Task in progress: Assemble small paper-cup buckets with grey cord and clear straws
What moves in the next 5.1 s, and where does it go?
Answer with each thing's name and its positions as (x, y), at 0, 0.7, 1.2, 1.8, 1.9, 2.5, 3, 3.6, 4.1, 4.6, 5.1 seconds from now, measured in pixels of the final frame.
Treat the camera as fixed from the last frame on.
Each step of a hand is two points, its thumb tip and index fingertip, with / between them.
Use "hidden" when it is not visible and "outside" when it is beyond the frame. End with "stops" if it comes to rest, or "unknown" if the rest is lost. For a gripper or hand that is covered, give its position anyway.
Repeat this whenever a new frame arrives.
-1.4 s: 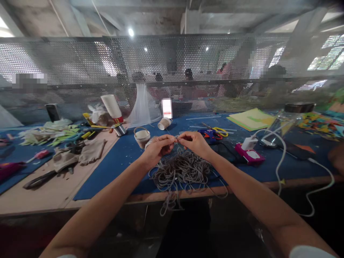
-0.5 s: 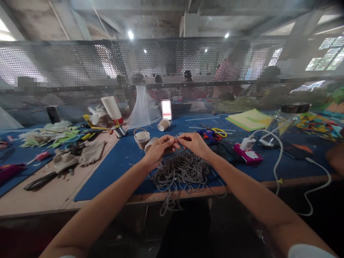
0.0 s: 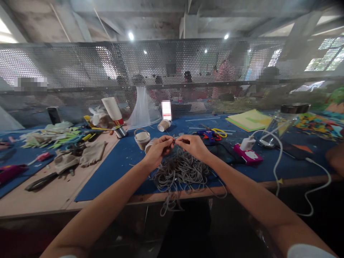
blue hot glue gun: (207, 135) (207, 135) (207, 135) (207, 135) (207, 135) (207, 135) (207, 135) (207, 135) (204, 135) (201, 138) (199, 139)
right hand: (176, 142)/(176, 144) (177, 141)/(175, 143) (176, 143)/(174, 146) (184, 131)/(180, 134) (184, 131)/(181, 134) (203, 121)/(202, 120) (215, 130)/(216, 128) (213, 132)/(216, 128) (217, 134)/(214, 133) (213, 139)/(210, 138) (213, 131)/(216, 131)

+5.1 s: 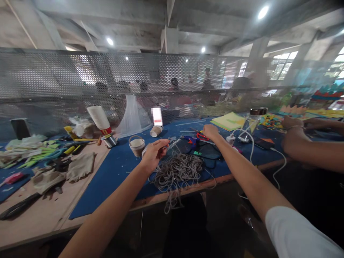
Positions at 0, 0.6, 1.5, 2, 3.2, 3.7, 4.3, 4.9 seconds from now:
red and yellow scissors: (201, 135) (203, 132) (179, 148) (181, 148) (180, 151) (179, 151) (186, 138) (198, 125)
short grey cord piece: (170, 140) (169, 139) (158, 134) (157, 134) (165, 138) (165, 137) (160, 135) (153, 135)
left hand: (169, 141)/(169, 143) (168, 140)/(167, 142) (159, 134)/(157, 136) (158, 134)/(156, 136) (167, 138)/(164, 139) (167, 138)/(164, 139) (162, 135)/(159, 136) (152, 133)/(152, 134)
right hand: (202, 133)/(204, 133) (202, 132)/(206, 130) (178, 156)/(179, 158) (180, 157)/(180, 159) (177, 159)/(178, 160) (177, 158)/(181, 162) (181, 142)/(186, 145) (195, 129)/(197, 131)

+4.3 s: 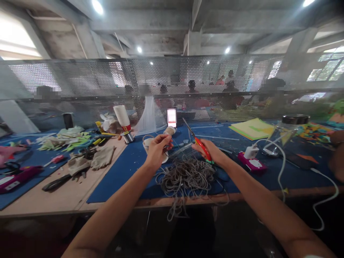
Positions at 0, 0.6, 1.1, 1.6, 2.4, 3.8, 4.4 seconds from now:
red and yellow scissors: (198, 143) (213, 129) (217, 135) (219, 136) (222, 138) stops
short grey cord piece: (170, 137) (164, 136) (166, 140) (165, 139) (175, 142) stops
left hand: (172, 137)/(169, 138) (163, 134)/(162, 135) (167, 139)/(166, 139) (163, 138)/(163, 136) (168, 146)/(166, 146) (174, 142)/(173, 142) (172, 144)/(172, 143)
right hand: (192, 147)/(197, 150) (209, 133)/(211, 136) (214, 136)/(219, 134) (197, 132)/(197, 133) (186, 142)/(185, 143) (178, 142)/(179, 142) (179, 141)/(179, 142)

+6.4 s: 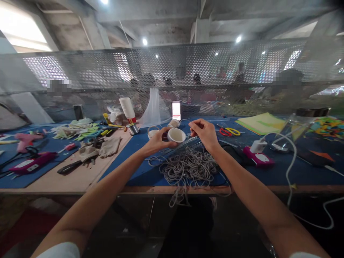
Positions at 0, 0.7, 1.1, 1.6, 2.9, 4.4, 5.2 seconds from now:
cord-wrapped paper cup: (175, 137) (179, 141) (178, 141) (177, 140) (177, 144) stops
short grey cord piece: (187, 123) (186, 135) (185, 135) (184, 135) (181, 132) (177, 132) (180, 131)
left hand: (176, 144)/(175, 130) (180, 149)/(179, 134) (179, 148)/(177, 133) (178, 146)/(175, 131) (178, 149)/(177, 134) (174, 138)/(174, 138) (178, 149)/(178, 137)
right hand: (190, 124)/(191, 127) (184, 128)/(186, 131) (185, 129)/(185, 131) (184, 130)/(182, 131) (183, 131)/(182, 133) (182, 132)/(180, 134) (185, 132)/(184, 133)

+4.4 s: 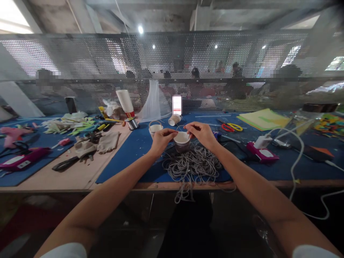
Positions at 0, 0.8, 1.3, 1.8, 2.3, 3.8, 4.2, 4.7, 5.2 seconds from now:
left hand: (178, 133)/(178, 133) (183, 144)/(182, 132) (182, 145)/(181, 133) (182, 144)/(182, 135) (182, 144)/(180, 137) (184, 145)/(181, 133) stops

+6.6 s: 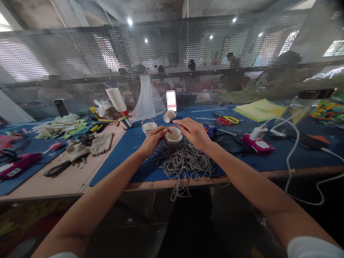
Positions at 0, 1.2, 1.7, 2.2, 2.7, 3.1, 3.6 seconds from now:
left hand: (168, 130)/(171, 132) (166, 130)/(170, 130) (173, 142)/(171, 127) (174, 141)/(173, 129) (169, 132)/(172, 129) (169, 130)/(171, 129) (165, 129)/(168, 127)
right hand: (181, 127)/(173, 122) (170, 124)/(166, 124) (172, 126)/(170, 126) (173, 125)/(171, 125) (173, 126)/(170, 126) (170, 125)/(168, 125) (173, 130)/(172, 129)

